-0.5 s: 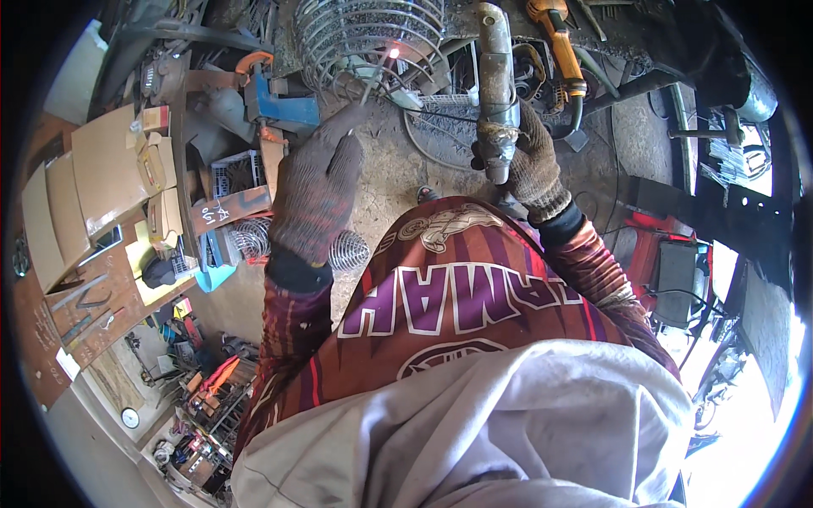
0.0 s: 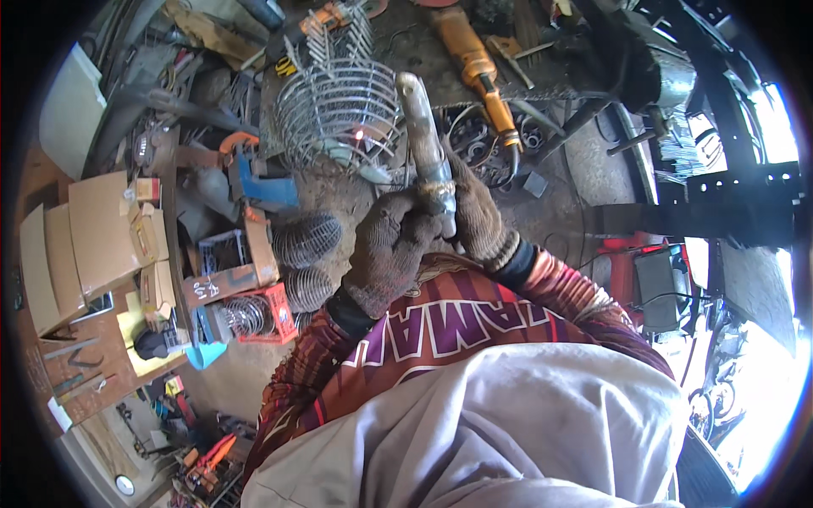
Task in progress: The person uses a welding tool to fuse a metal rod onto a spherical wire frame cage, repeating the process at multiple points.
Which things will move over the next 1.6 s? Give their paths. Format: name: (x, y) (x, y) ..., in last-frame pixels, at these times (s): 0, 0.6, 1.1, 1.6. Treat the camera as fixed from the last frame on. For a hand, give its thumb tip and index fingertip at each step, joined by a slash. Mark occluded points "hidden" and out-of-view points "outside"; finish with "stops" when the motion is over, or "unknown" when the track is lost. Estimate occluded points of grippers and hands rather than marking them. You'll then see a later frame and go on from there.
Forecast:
welding electrode holder: (429, 159) (544, 179) (621, 178) (611, 228)
thin welding electrode rod: (375, 161) (448, 187) (438, 110) hidden
left hand: (428, 220)/(427, 201) (497, 224)/(513, 208) (452, 163)/(454, 152) (455, 87)/(441, 80)
right hand: (447, 189)/(442, 139) (505, 247)/(509, 195) (596, 218)/(618, 192) (588, 248)/(597, 238)

